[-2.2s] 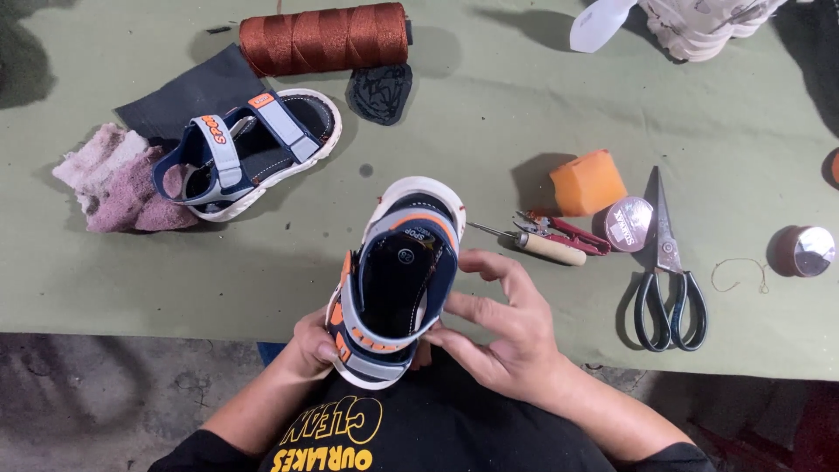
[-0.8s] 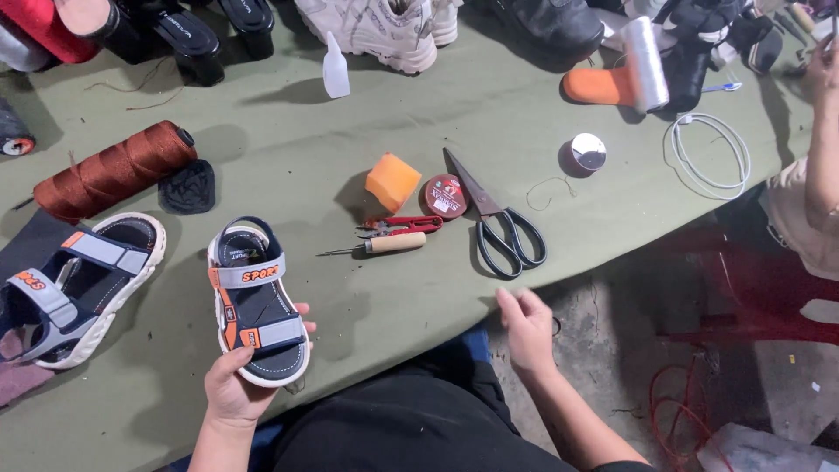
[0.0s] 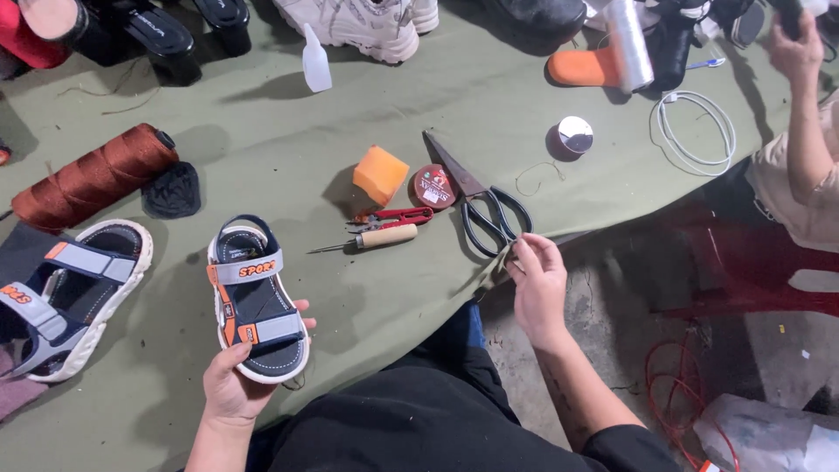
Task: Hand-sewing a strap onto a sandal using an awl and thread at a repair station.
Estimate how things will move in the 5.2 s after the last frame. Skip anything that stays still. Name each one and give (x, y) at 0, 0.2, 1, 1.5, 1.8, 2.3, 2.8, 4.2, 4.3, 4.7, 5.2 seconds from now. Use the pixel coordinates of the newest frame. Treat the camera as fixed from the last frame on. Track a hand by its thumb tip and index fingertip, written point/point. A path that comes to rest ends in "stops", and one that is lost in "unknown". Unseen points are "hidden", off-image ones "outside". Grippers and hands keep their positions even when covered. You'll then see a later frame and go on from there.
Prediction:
navy, grey and orange child's sandal: (257, 300) (259, 300) (240, 308) (230, 308) (223, 310) (218, 307) (214, 301) (260, 267) (258, 269) stops
large black-handled scissors: (475, 195) (475, 195) (475, 195) (475, 195) (475, 195) (463, 178) (486, 116) (481, 110) stops
short piece of brown thread: (294, 382) (294, 382) (294, 382) (294, 382) (294, 382) (294, 382) (294, 382) hidden hidden (237, 335) (207, 334)
left hand: (249, 346)/(275, 289) (252, 346)/(276, 288) (235, 351)/(253, 296) (225, 351)/(244, 296) (213, 350)/(230, 294) (201, 345)/(236, 296) (197, 340)/(239, 294) (274, 338)/(262, 312) (262, 345)/(255, 324) (209, 338)/(217, 334) (171, 345)/(176, 335)
right hand: (521, 244)/(523, 238) (521, 246)/(523, 244) (513, 239)/(521, 237) (511, 240)/(519, 244) (518, 240)/(516, 236) (492, 211)/(494, 179) (522, 125)/(519, 103) (307, 292)/(306, 259) (310, 305)/(305, 262) (326, 278)/(323, 263) (281, 279)/(299, 268)

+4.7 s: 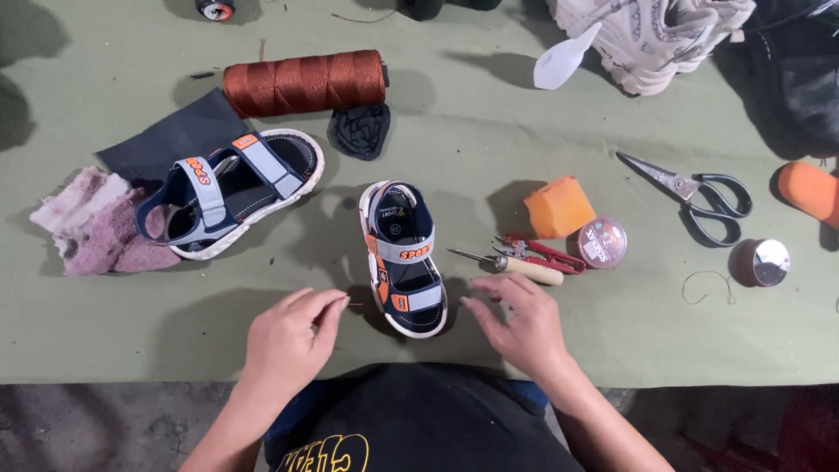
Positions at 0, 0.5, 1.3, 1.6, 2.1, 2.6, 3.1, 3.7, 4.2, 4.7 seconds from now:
navy, grey and orange child's sandal: (402, 258) (403, 258) (423, 263) stops
short piece of brown thread: (355, 304) (342, 302) (302, 266) stops
green tablecloth: (452, 170) (452, 170) (452, 170) (440, 170) (447, 165) (455, 158) (464, 149) (460, 147) (463, 150) (474, 146)
left hand: (340, 303)/(343, 299) (317, 304)/(323, 295) (328, 289)/(318, 280) (513, 422)/(554, 367) (558, 350)/(554, 348) (565, 332)/(570, 337) (598, 392)/(632, 319) (612, 373)/(632, 317) (637, 324)/(635, 321) (669, 318)/(655, 325)
right hand: (468, 301)/(473, 284) (421, 274)/(440, 269) (581, 402)/(583, 415) (596, 391)/(601, 403) (578, 369)/(651, 375) (565, 354)/(646, 341) (569, 352)/(616, 330) (573, 355)/(644, 338) (591, 340)/(668, 331) (593, 362)/(663, 344)

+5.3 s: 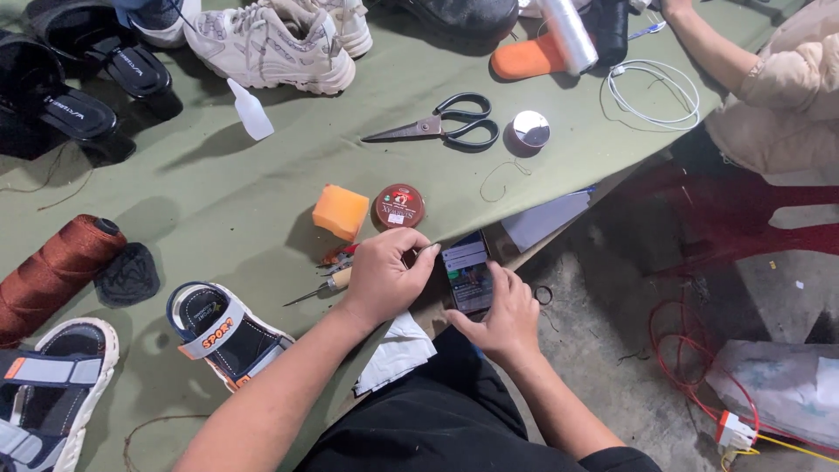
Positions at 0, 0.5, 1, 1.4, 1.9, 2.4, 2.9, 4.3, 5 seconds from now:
navy, grey and orange child's sandal: (225, 336) (225, 336) (225, 336) (225, 336) (219, 344) (250, 349) (261, 353) (257, 358) (272, 353)
short piece of brown thread: (152, 420) (152, 420) (152, 420) (152, 420) (152, 420) (140, 425) (128, 431) outside (157, 458)
green tablecloth: (246, 220) (245, 221) (249, 226) (259, 246) stops
left hand: (431, 247)/(429, 257) (431, 253)/(430, 262) (466, 309)/(460, 311) (466, 368)/(454, 371) (213, 436)/(213, 432) (234, 417)/(237, 410) (229, 414)/(239, 410) (211, 437)/(203, 416) (254, 415)/(258, 400)
right hand: (450, 316)/(493, 259) (449, 323)/(493, 269) (464, 306)/(489, 292) (552, 279)/(562, 267) (241, 366)/(233, 354) (284, 349)/(280, 342) (288, 358)/(294, 354) (300, 406)/(284, 372) (298, 413)/(295, 376)

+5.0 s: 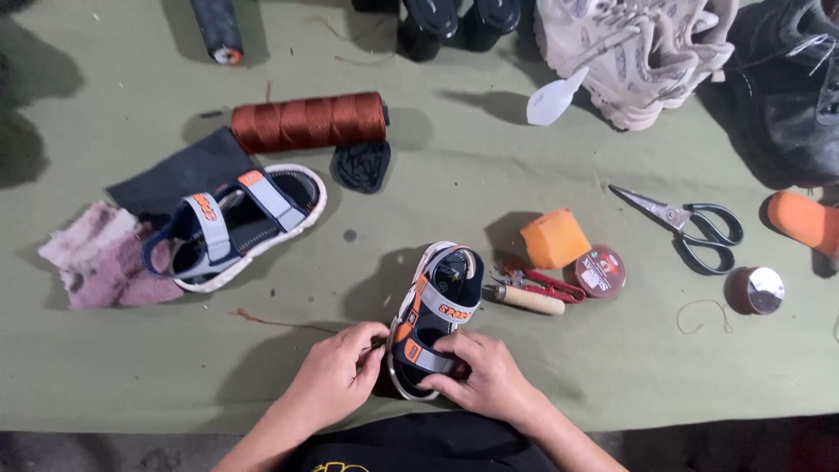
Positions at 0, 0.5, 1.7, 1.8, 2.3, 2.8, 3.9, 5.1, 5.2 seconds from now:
wooden-handled awl: (522, 298) (522, 298) (522, 298) (522, 298) (522, 298) (522, 298) (522, 298) (534, 318) (556, 326)
short piece of brown thread: (288, 324) (294, 323) (318, 302) (318, 302) (326, 285) stops
left hand: (378, 352)/(385, 341) (374, 337)/(379, 339) (377, 364)/(374, 357) (393, 373)/(391, 363) (394, 362)/(394, 324) (367, 346)/(377, 341) (373, 341)/(384, 330) (367, 348)/(367, 337) (368, 347)/(366, 336)
right hand: (420, 386)/(437, 352) (424, 370)/(431, 334) (452, 377)/(471, 335) (447, 381)/(463, 347) (460, 353)/(463, 341) (431, 351)/(434, 339) (430, 333)/(422, 325) (537, 330)/(544, 317) (555, 338)/(562, 320)

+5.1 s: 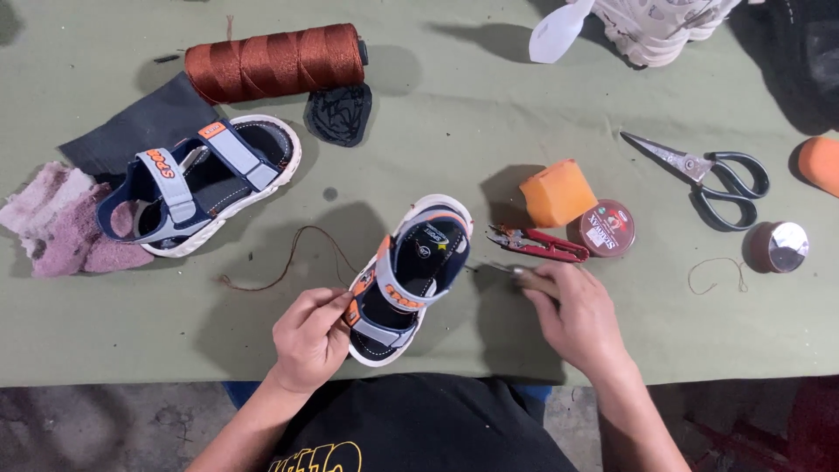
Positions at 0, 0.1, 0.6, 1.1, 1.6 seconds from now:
wooden-handled awl: (528, 278) (551, 286) (486, 335) (467, 337) (467, 317)
left hand: (344, 311)/(344, 300) (347, 310)/(344, 299) (347, 303)/(359, 292) (348, 308)/(358, 290) (356, 302)/(363, 282)
right hand: (531, 290)/(538, 277) (550, 299)/(558, 280) (483, 349)/(485, 320) (464, 352)/(456, 318) (467, 330)/(461, 302)

